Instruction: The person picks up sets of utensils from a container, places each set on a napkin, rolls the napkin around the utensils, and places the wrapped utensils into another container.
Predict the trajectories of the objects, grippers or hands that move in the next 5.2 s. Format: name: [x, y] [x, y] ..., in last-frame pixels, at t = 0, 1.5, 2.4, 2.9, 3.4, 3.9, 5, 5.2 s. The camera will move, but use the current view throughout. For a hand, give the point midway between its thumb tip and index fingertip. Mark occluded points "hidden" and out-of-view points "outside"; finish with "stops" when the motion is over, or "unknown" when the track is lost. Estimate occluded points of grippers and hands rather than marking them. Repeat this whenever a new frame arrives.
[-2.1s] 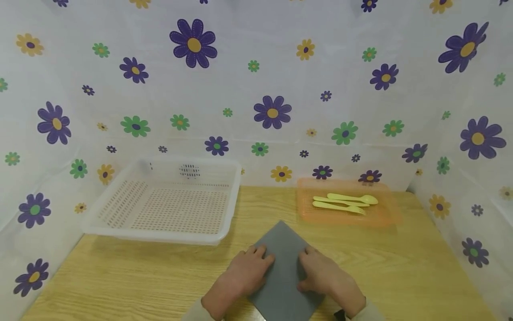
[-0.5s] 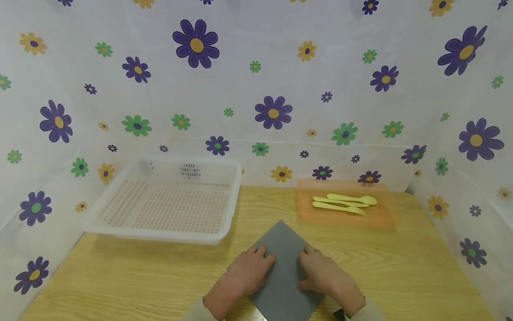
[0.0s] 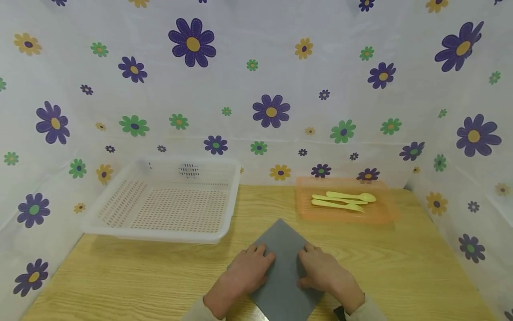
left hand: [260, 261] [261, 255] [288, 202] [292, 197] stops
right hand: [289, 265] [309, 218] [319, 201] [321, 194] [320, 200] [318, 202] stops

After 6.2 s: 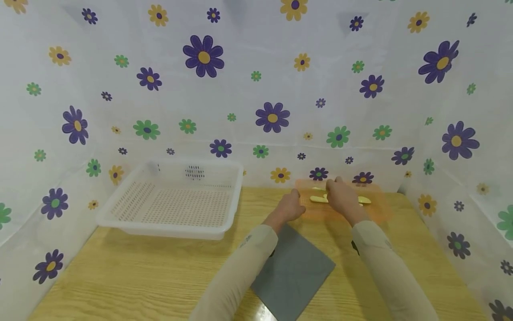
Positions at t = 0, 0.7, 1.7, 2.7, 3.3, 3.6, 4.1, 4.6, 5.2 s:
yellow plastic fork: [332, 191] [333, 186] [327, 187] [305, 194] [289, 216] [286, 224] [279, 229] [275, 230] [274, 232]
left hand: [291, 199] [291, 200] [288, 201] [277, 203] [263, 227] [256, 236] [250, 246] stops
right hand: [316, 190] [317, 186] [312, 188] [291, 195] [277, 215] [273, 222] [267, 228] [264, 230] [263, 232]

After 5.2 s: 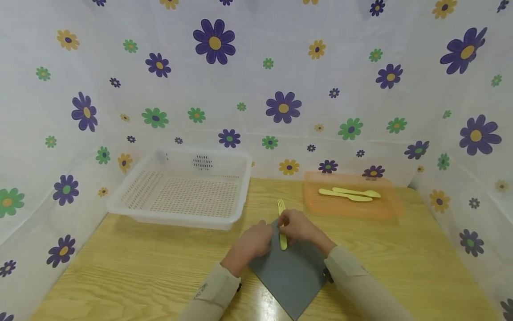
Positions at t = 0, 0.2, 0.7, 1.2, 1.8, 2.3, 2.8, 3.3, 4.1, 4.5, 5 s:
right hand: [271, 224] [271, 225] [272, 225] [271, 226] [271, 231] stops

